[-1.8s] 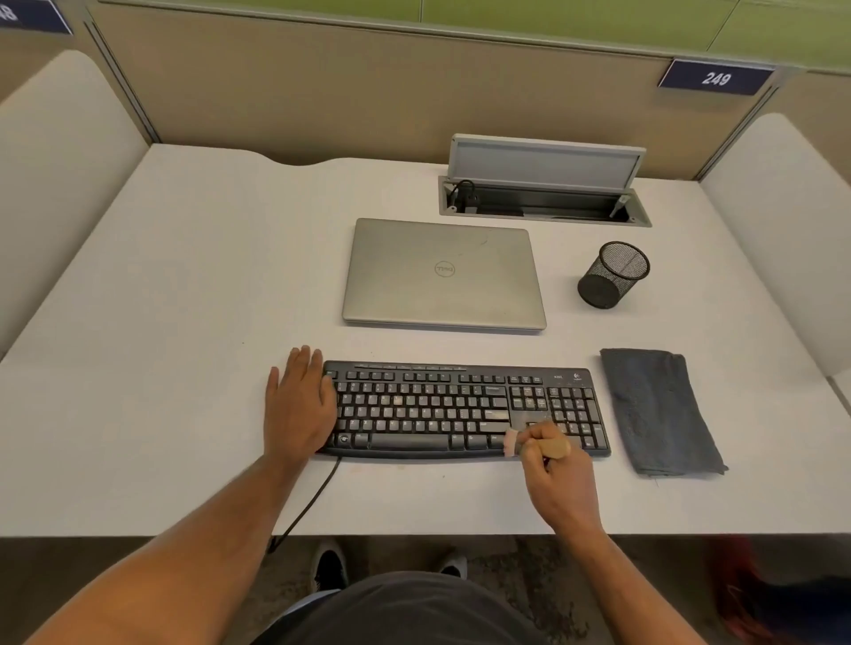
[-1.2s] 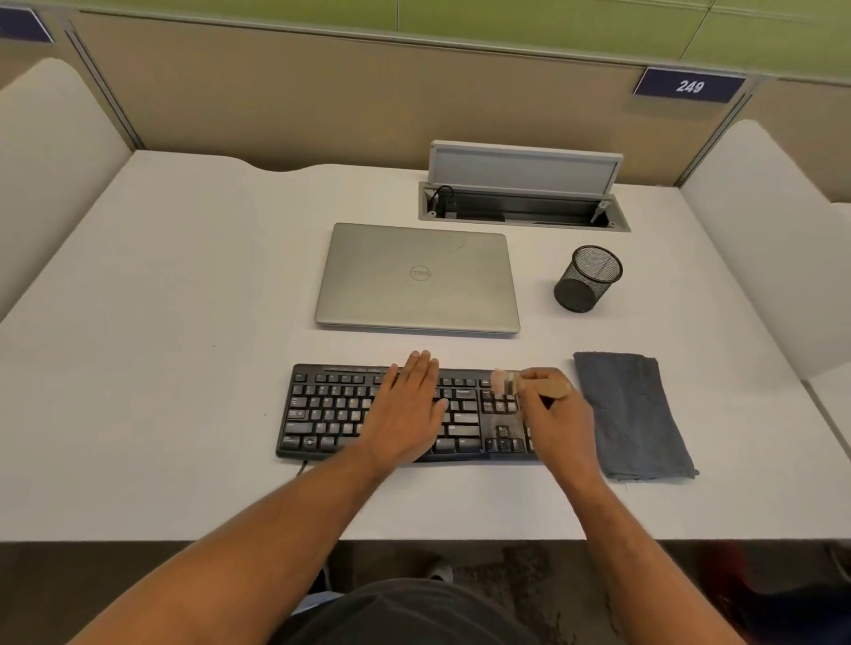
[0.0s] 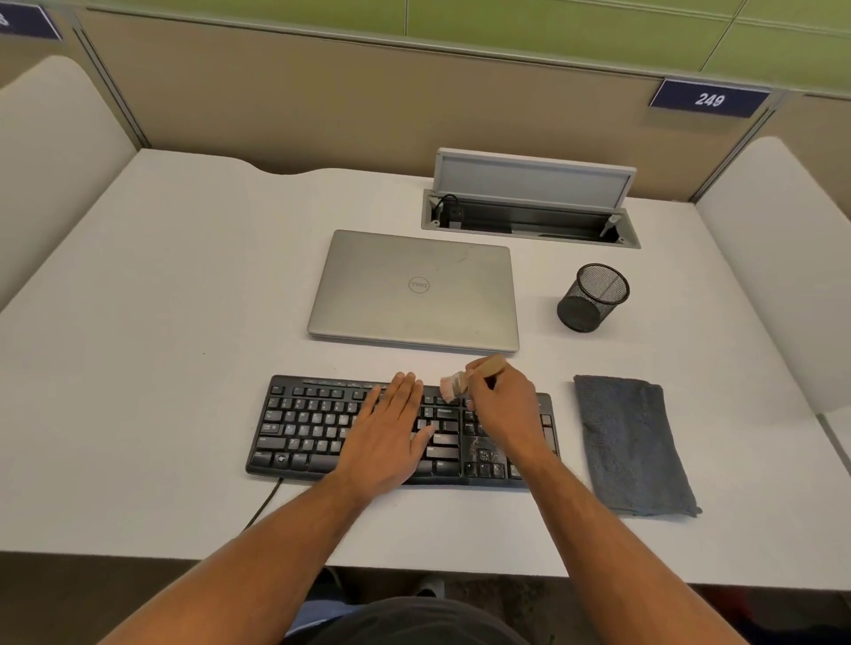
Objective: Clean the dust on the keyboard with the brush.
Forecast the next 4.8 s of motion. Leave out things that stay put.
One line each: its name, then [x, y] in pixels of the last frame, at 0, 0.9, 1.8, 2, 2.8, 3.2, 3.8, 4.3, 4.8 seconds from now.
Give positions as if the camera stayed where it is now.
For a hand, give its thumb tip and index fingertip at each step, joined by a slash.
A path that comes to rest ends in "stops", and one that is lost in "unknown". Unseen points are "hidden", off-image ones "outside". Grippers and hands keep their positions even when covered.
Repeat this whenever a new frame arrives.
small wooden-handled paintbrush: [472, 376] [512, 373] [514, 370] [519, 363] [539, 383] [531, 384] [553, 387] [571, 384] [569, 392]
right hand: [477, 370]/[464, 376] [523, 362]/[508, 377] [519, 363]/[511, 371] [523, 356]/[514, 362] [530, 373]/[534, 384] [523, 378]/[524, 388] [546, 379]/[547, 390] [562, 369]/[573, 386] [561, 373]/[567, 393]

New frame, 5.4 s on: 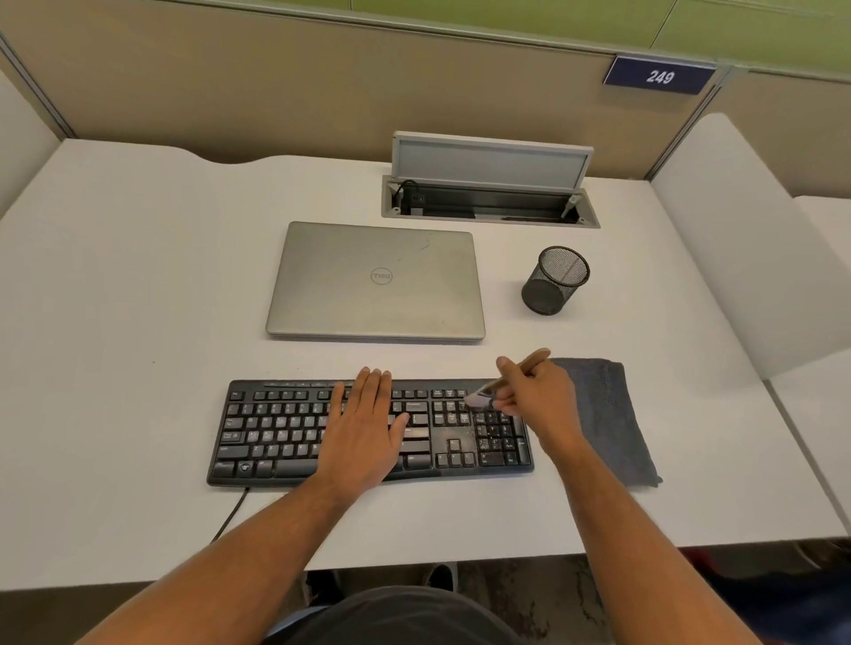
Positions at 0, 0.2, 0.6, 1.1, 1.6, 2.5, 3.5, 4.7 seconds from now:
small wooden-handled paintbrush: [507, 379] [545, 374] [543, 363] [563, 377] [558, 397] [565, 420] [563, 411] [491, 393]
right hand: [504, 360]/[503, 382] [542, 351]/[542, 372] [542, 346]/[536, 374] [564, 362]/[555, 395] [558, 385]/[549, 416] [565, 403]/[573, 444] [563, 402]/[550, 414] [494, 372]/[490, 408]

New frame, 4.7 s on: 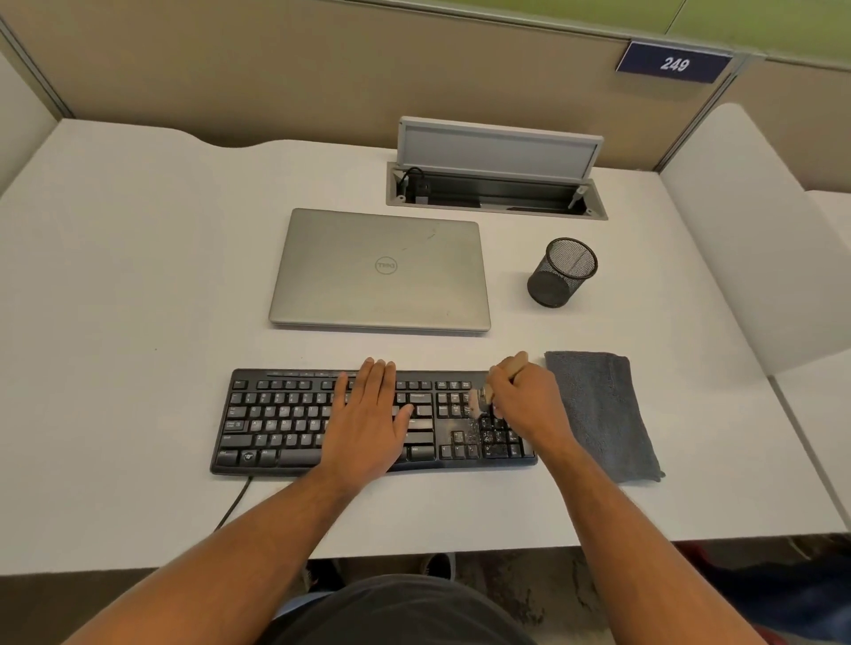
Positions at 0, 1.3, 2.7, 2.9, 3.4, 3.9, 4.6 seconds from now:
small wooden-handled paintbrush: [496, 386] [477, 376] [464, 380] [466, 365] [448, 375] [459, 381] [501, 383]
right hand: [500, 364]/[496, 400] [480, 361]/[482, 391] [466, 361]/[471, 396] [463, 352]/[460, 378] [450, 362]/[456, 393] [453, 379]/[452, 384] [510, 358]/[503, 404]

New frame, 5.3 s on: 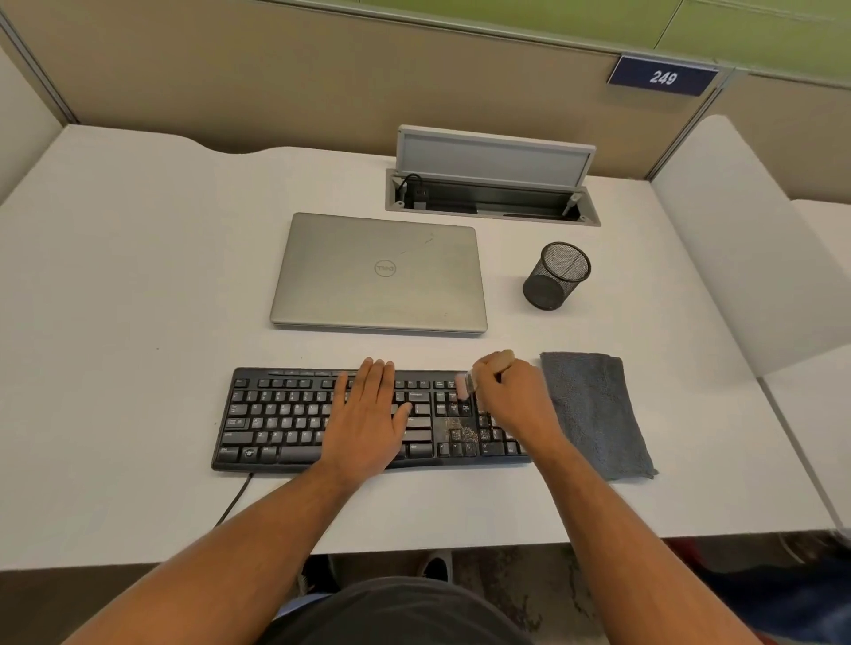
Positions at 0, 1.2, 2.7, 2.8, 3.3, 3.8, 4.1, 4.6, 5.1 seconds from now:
small wooden-handled paintbrush: [481, 375] [462, 390] [461, 390] [472, 389] [487, 371] [494, 386] [482, 385] [476, 398] [465, 388]
right hand: [485, 362]/[482, 395] [466, 369]/[468, 404] [452, 387]/[452, 395] [464, 384]/[464, 393] [492, 354]/[496, 387] [498, 366]/[500, 407] [480, 373]/[485, 404] [478, 382]/[483, 421] [463, 377]/[462, 403]

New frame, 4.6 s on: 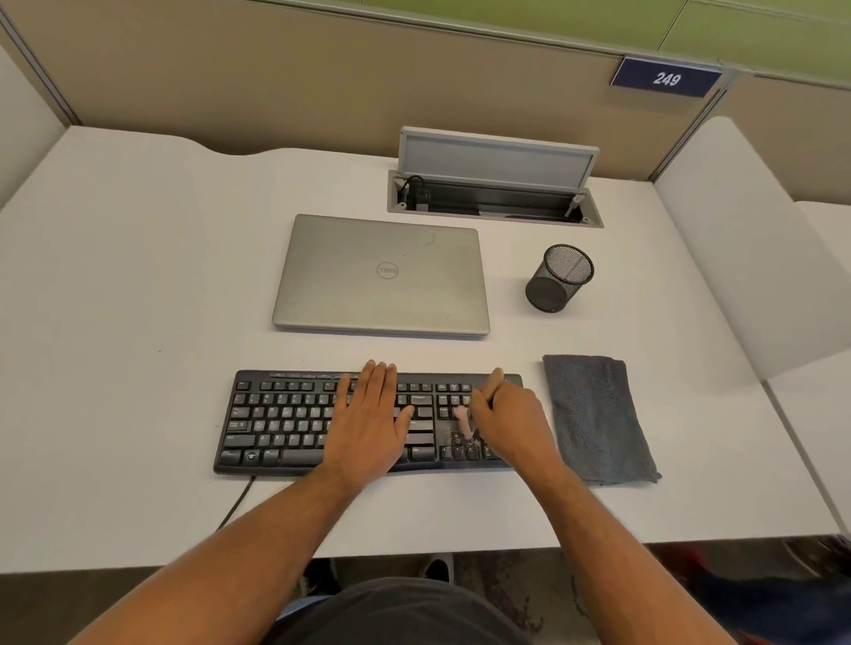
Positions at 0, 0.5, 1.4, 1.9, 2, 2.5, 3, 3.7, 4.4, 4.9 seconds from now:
small wooden-handled paintbrush: [479, 402] [467, 392] [475, 406] [487, 400] [484, 419] [486, 426] [490, 433] [485, 433] [489, 458] [487, 443]
right hand: [481, 385]/[486, 424] [466, 381]/[465, 406] [464, 405]/[470, 413] [492, 378]/[492, 416] [491, 394]/[491, 442] [491, 410]/[495, 449] [490, 418]/[489, 452] [482, 424]/[478, 449] [484, 448]/[486, 476] [487, 435]/[485, 460]

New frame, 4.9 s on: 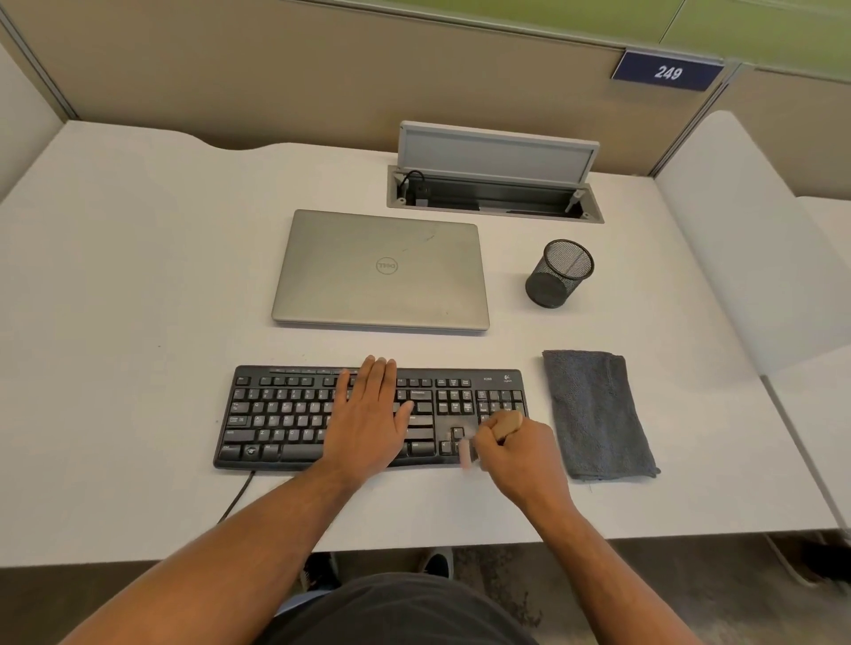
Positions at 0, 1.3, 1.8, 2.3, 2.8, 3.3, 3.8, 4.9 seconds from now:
small wooden-handled paintbrush: [487, 438] [472, 431] [471, 441] [463, 431] [460, 427] [458, 428] [462, 428] [493, 416]
right hand: [486, 430]/[485, 455] [469, 424]/[466, 455] [467, 433]/[468, 459] [464, 421]/[454, 447] [460, 414]/[456, 443] [452, 423]/[450, 428] [458, 430]/[453, 431] [495, 409]/[500, 435]

